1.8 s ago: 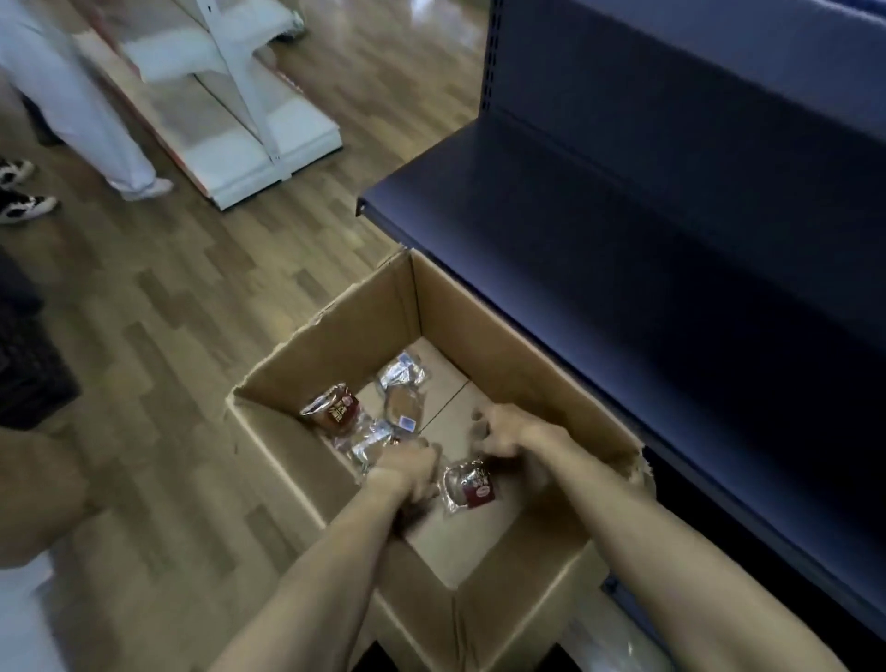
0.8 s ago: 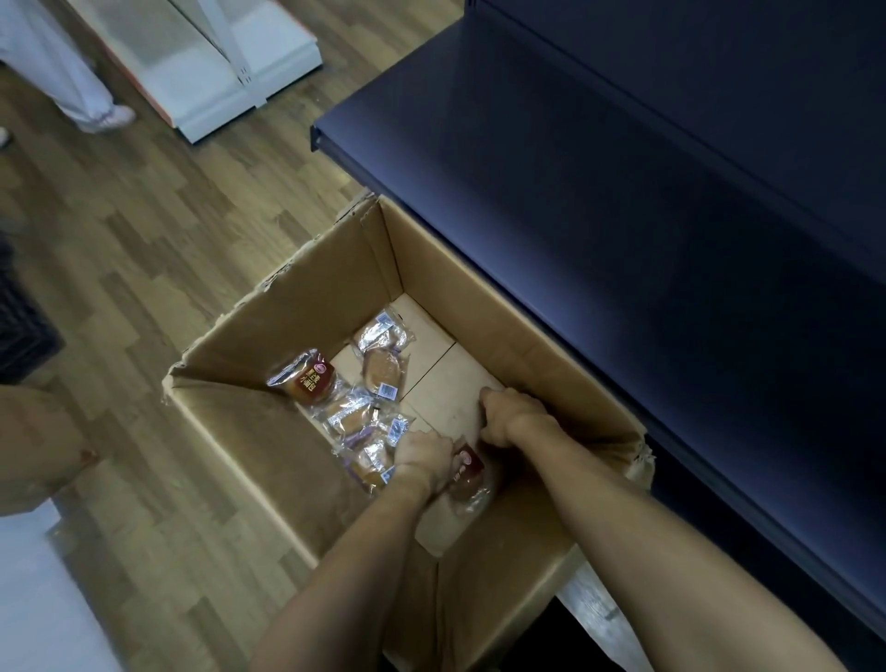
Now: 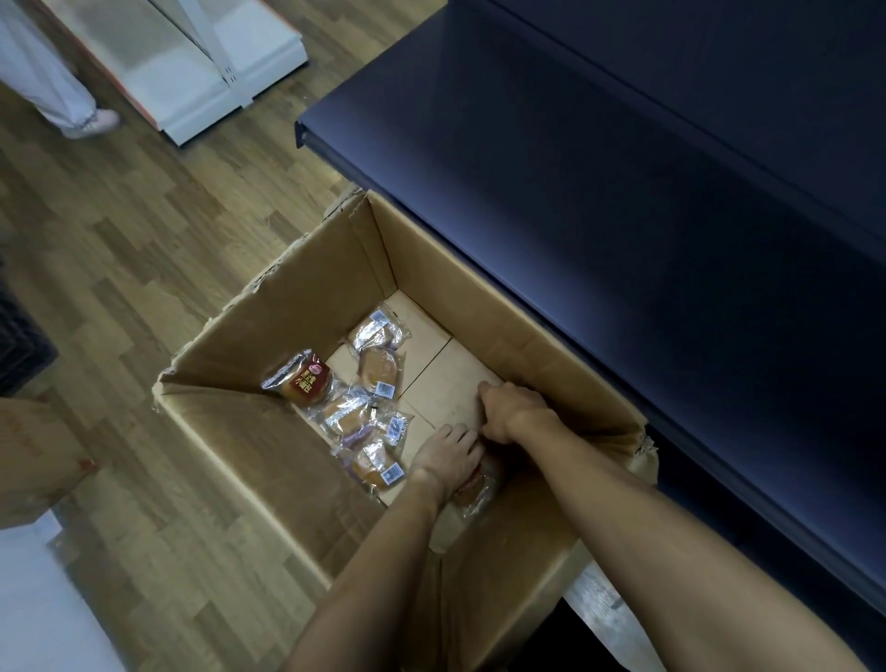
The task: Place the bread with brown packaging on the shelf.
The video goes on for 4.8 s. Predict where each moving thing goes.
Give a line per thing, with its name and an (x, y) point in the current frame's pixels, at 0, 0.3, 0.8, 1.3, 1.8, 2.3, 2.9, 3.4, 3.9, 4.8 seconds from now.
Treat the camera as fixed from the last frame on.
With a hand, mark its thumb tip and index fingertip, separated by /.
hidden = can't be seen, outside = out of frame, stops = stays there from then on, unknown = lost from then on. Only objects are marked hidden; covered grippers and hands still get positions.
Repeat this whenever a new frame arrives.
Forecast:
small bread in brown wrapper: (473, 486) (450, 469) (394, 386) (307, 405) (116, 510) hidden hidden hidden hidden hidden
left hand: (456, 464)/(475, 435) (437, 443)/(449, 414) (373, 424)/(371, 358) (287, 450)/(264, 361) (119, 590)/outside unknown
right hand: (490, 419)/(485, 397) (489, 424)/(483, 401) (461, 417)/(454, 328) (321, 467)/(296, 320) (231, 551)/(78, 434) unknown

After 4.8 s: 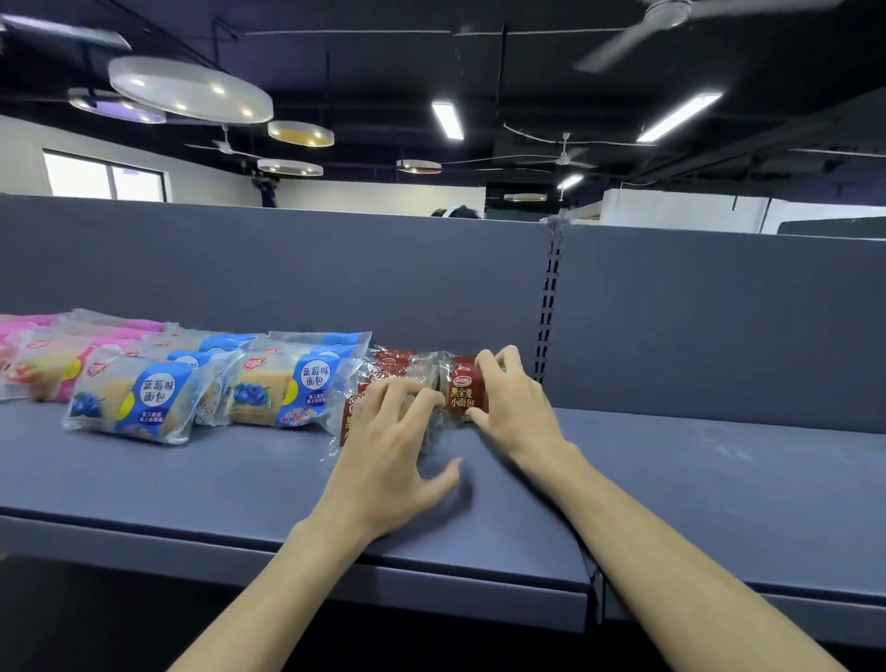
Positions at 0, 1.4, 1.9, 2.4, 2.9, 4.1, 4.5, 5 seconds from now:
left hand: (457, 462)/(441, 412) (280, 469)/(290, 408) outside outside outside outside outside outside
right hand: (471, 409)/(486, 380) (319, 467)/(324, 404) outside outside outside outside outside outside

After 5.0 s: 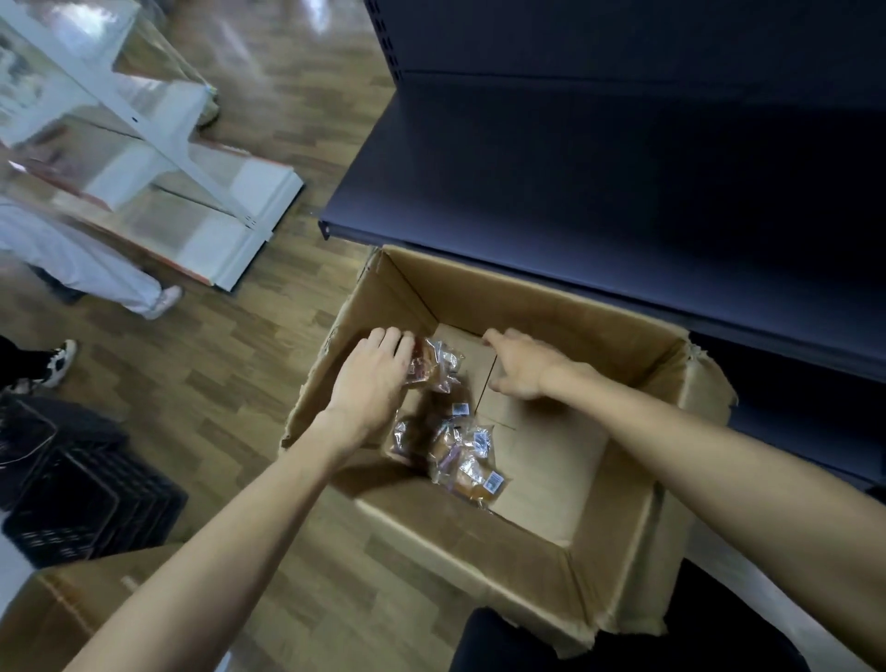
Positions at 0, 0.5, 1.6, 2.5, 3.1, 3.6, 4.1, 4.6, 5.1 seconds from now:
left hand: (387, 389)/(398, 339) (413, 385)/(409, 321) (481, 213)/outside unknown
right hand: (488, 380)/(483, 338) (455, 384)/(439, 281) unknown

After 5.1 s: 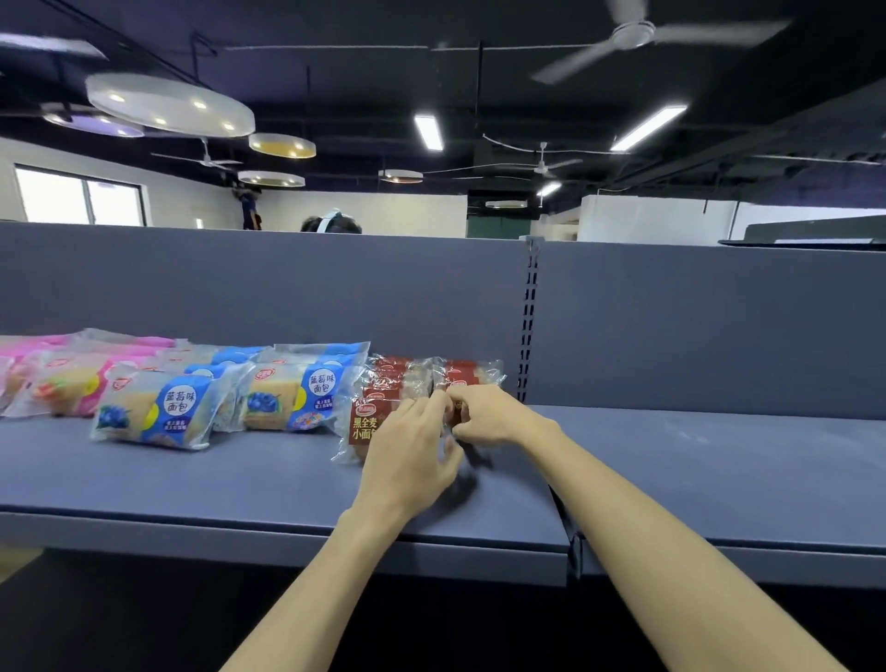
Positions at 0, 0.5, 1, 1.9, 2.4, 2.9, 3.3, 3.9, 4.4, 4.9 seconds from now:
left hand: (449, 442)/(447, 421) (451, 444)/(448, 417) (288, 460)/(299, 411) outside outside outside outside outside outside outside
right hand: (466, 428)/(454, 422) (501, 453)/(491, 436) (351, 412)/(347, 382) outside outside outside outside outside outside outside

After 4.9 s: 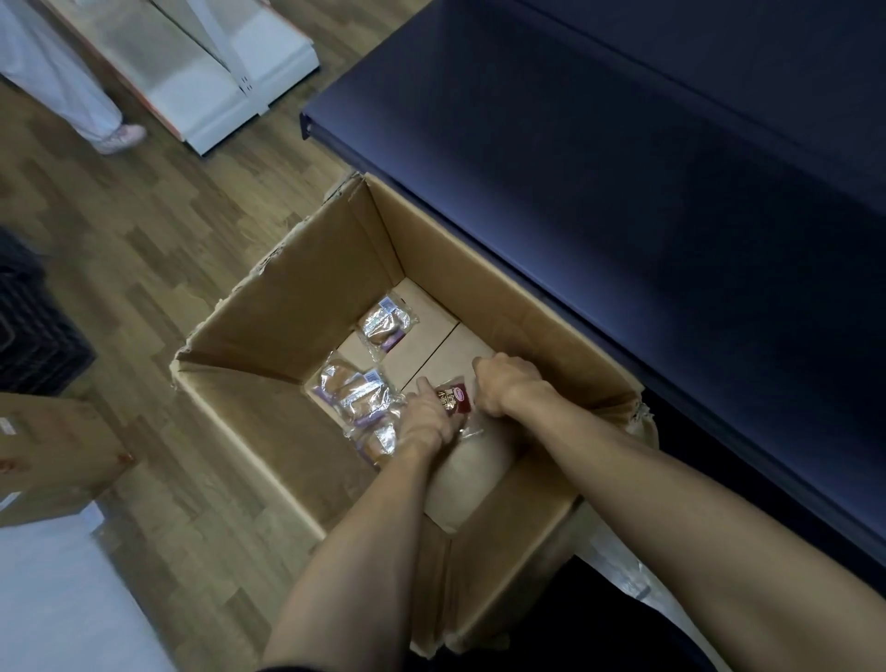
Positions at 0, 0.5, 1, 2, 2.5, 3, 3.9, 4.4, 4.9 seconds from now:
small bread in brown wrapper: (451, 402) (473, 419) (474, 416) (144, 156) outside hidden hidden hidden hidden
left hand: (463, 417)/(428, 393) (440, 419)/(475, 376) (434, 410)/(471, 380) (158, 230)/(105, 95) outside unknown
right hand: (480, 391)/(481, 370) (487, 395)/(489, 379) (486, 393)/(493, 376) (209, 234)/(143, 69) outside unknown

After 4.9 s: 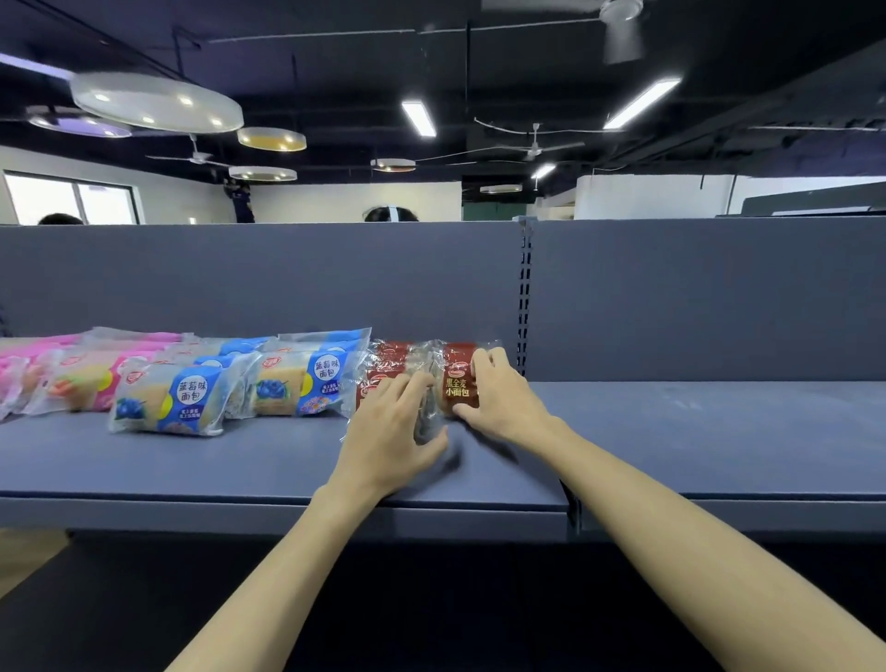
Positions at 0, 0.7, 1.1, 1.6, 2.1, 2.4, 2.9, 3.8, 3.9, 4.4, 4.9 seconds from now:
left hand: (440, 431)/(433, 394) (433, 426)/(429, 397) (430, 422)/(428, 398) (427, 434)/(428, 399) (206, 489)/(205, 437) outside outside outside outside outside outside
right hand: (457, 409)/(477, 376) (455, 414)/(452, 402) (455, 416)/(451, 400) (459, 434)/(464, 414) (280, 416)/(269, 380) (28, 486)/(16, 433) outside outside outside outside outside

